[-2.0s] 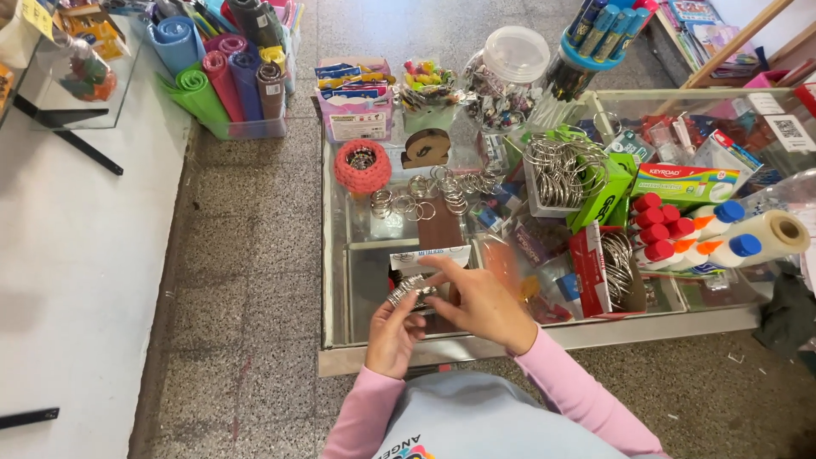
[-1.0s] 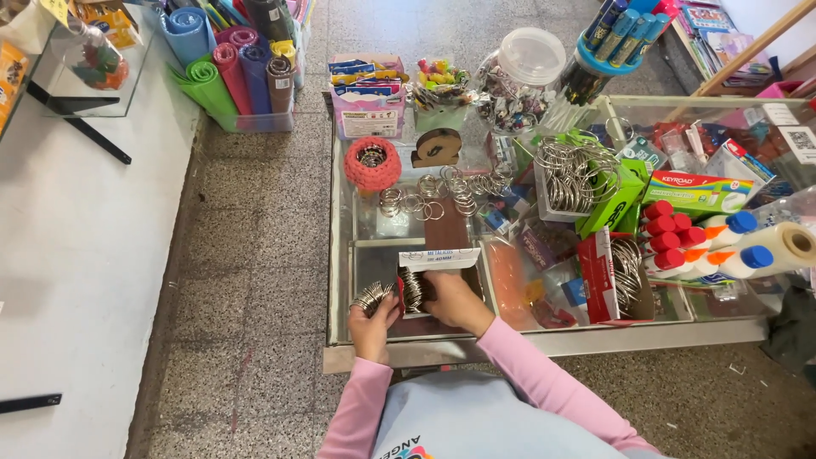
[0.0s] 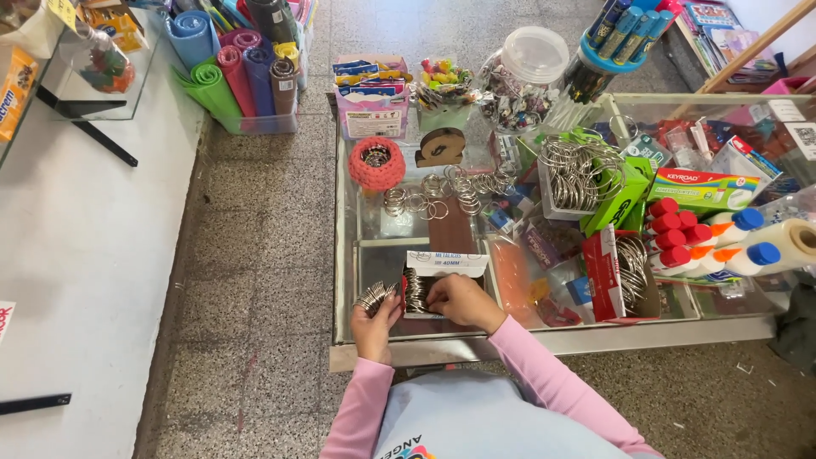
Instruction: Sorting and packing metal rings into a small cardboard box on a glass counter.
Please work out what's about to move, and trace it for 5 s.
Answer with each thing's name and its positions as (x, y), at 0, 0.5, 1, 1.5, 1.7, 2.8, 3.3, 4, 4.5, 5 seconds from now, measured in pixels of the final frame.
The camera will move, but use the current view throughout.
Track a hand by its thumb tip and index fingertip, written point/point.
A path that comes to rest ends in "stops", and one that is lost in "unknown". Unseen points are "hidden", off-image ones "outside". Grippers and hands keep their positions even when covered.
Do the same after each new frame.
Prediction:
large bunch of metal rings: (375, 297) (377, 299) (376, 298) (366, 298) (360, 297) (367, 313) (365, 317) (401, 307) (418, 306) (412, 308)
small cluster of metal rings: (468, 201) (468, 201) (468, 201) (468, 201) (468, 201) (469, 202) (481, 214) (440, 291) (442, 300) (429, 305)
left hand: (393, 297)/(383, 295) (398, 299)/(387, 297) (399, 297)/(389, 295) (382, 293)/(374, 291) (366, 296)/(365, 291) (373, 310)/(374, 305) (375, 315)/(371, 311) (418, 313)/(409, 307) (432, 311)/(425, 310) (427, 314)/(420, 319)
right hand: (428, 308)/(425, 303) (406, 264)/(434, 260) (398, 260)/(410, 258) (432, 282)/(430, 277) (483, 230)/(477, 225) (480, 224)/(467, 205) (484, 229)/(480, 213) (443, 296)/(453, 271) (440, 313)/(435, 284) (433, 332)/(420, 310)

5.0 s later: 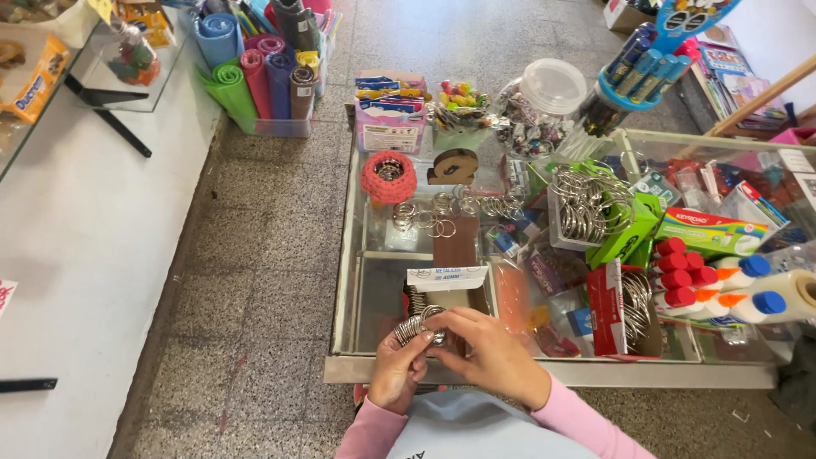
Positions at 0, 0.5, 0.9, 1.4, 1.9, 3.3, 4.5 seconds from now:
large bunch of metal rings: (417, 326) (391, 332) (384, 334) (388, 333) (395, 322) (435, 315) (433, 313)
small cluster of metal rings: (444, 204) (436, 206) (436, 205) (451, 195) (476, 247) (457, 309) hidden
left hand: (430, 333)/(422, 337) (401, 339)/(392, 346) (394, 340)/(378, 348) (398, 339)/(382, 346) (405, 328)/(383, 340) (439, 330)/(442, 336) (435, 322)/(424, 331)
right hand: (437, 353)/(426, 330) (435, 213)/(434, 199) (444, 223)/(431, 199) (448, 210)/(451, 187) (485, 248)/(479, 237) (448, 326)/(438, 295) (455, 327)/(443, 308)

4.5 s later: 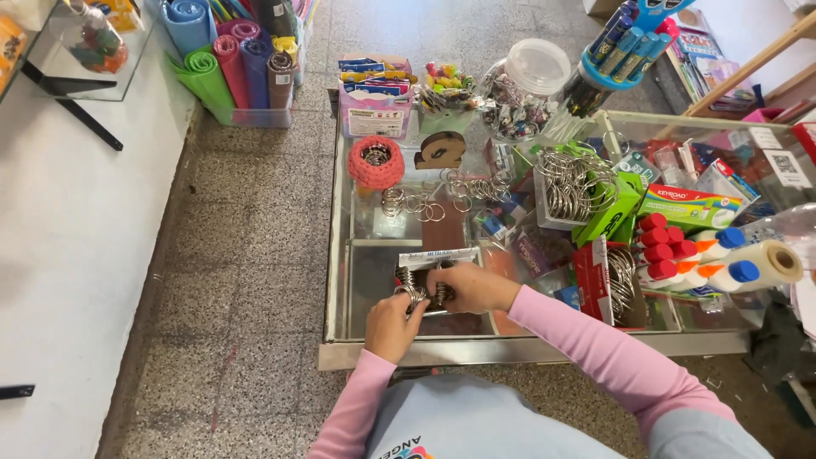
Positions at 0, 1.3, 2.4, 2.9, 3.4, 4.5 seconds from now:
large bunch of metal rings: (423, 295) (410, 292) (378, 270) (438, 287) (472, 282) (452, 287)
left hand: (426, 304)/(415, 313) (402, 295)/(400, 296) (393, 283)/(385, 281) (441, 323)/(443, 314) (437, 265)/(431, 260) (434, 278)/(433, 267)
right hand: (446, 308)/(433, 290) (447, 285)/(420, 279) (448, 284)/(440, 281) (447, 303)/(433, 271) (468, 288)/(464, 275) (463, 296)/(452, 284)

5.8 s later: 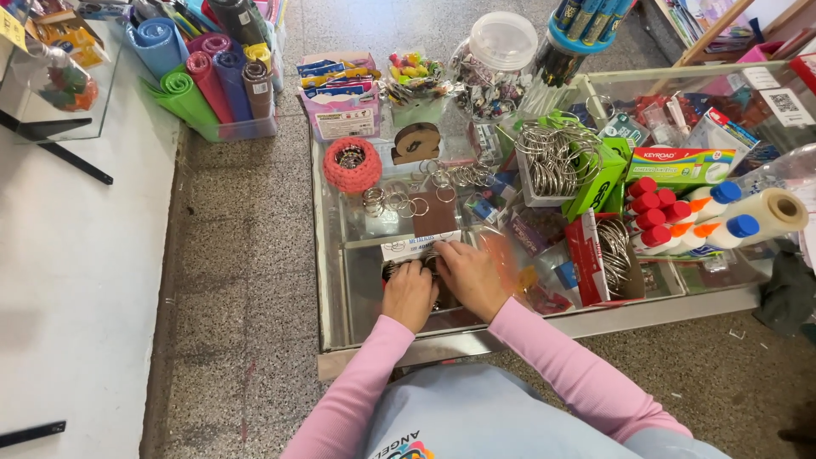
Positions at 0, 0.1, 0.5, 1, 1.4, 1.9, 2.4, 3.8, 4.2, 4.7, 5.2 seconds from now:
large bunch of metal rings: hidden hidden (432, 296) (423, 294) (425, 294) (420, 286) (422, 290) (417, 282) (421, 282) (421, 288) (426, 294)
left hand: (432, 286)/(425, 284) (431, 289)/(425, 283) (426, 285)/(420, 279) (415, 281)/(413, 264) (413, 276)/(418, 271) (397, 288)/(399, 275) (416, 268)/(417, 265) (401, 255)/(395, 248) (394, 273)/(393, 268) (392, 283)/(390, 277) (394, 282)/(391, 275)
right hand: (440, 260)/(435, 249) (433, 260)/(430, 253) (428, 273)/(422, 260) (425, 276)/(414, 270) (439, 280)/(420, 278) (453, 266)/(448, 264) (432, 268)/(423, 266) (514, 260)/(505, 253) (442, 267)/(441, 257) (426, 266)/(412, 258) (410, 281)/(415, 275)

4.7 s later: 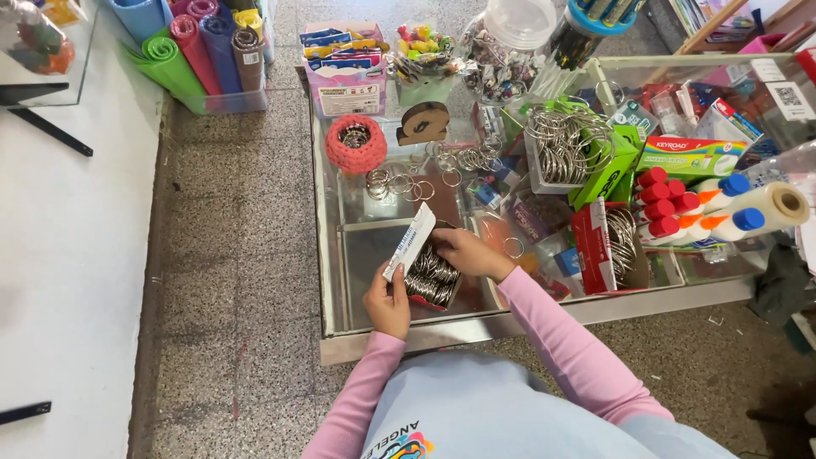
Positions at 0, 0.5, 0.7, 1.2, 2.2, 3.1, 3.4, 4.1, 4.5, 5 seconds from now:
large bunch of metal rings: (430, 274) (433, 280) (437, 280) (428, 271) (442, 272) (447, 262) (439, 261) (434, 267) stops
left hand: (399, 268)/(396, 262) (401, 267)/(398, 259) (401, 267)/(398, 259) (400, 239)/(395, 234) (418, 258)/(414, 253) (426, 247)/(425, 226) (415, 265)/(414, 242) (418, 266)/(413, 268) (414, 257)/(407, 233) (406, 247)/(400, 218)
right hand: (433, 251)/(419, 243) (416, 266)/(421, 260) (422, 274)/(428, 267) (428, 259)/(433, 265) (442, 253)/(433, 255) (453, 252)/(443, 237) (449, 255)/(446, 228) (442, 250)/(431, 245) (444, 247)/(434, 236) (469, 259)/(452, 248)

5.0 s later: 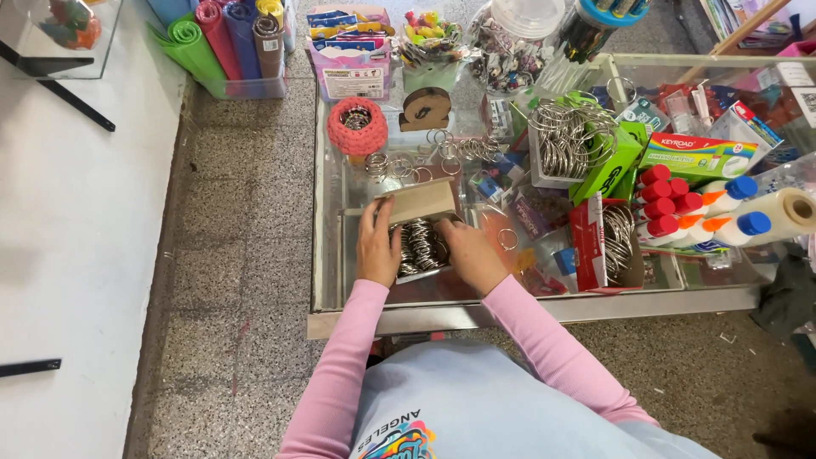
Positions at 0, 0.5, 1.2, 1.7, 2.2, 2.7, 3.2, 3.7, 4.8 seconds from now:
large bunch of metal rings: (418, 247) (419, 244) (409, 236) (409, 232) (402, 235) (401, 241) (399, 243) (397, 238) (392, 233)
left hand: (397, 229)/(392, 199) (398, 231)/(399, 209) (464, 297)/(439, 253) (464, 265)/(423, 224) (471, 265)/(449, 228) (468, 281)/(435, 231) (458, 280)/(434, 233) (449, 277)/(435, 230) (444, 274)/(428, 224)
right hand: (460, 246)/(444, 234) (445, 252)/(443, 241) (456, 221)/(448, 210) (453, 214)/(445, 208) (465, 213)/(457, 206) (456, 219)/(448, 213) (440, 231)/(432, 227) (431, 229)/(422, 225) (447, 223)/(446, 225)

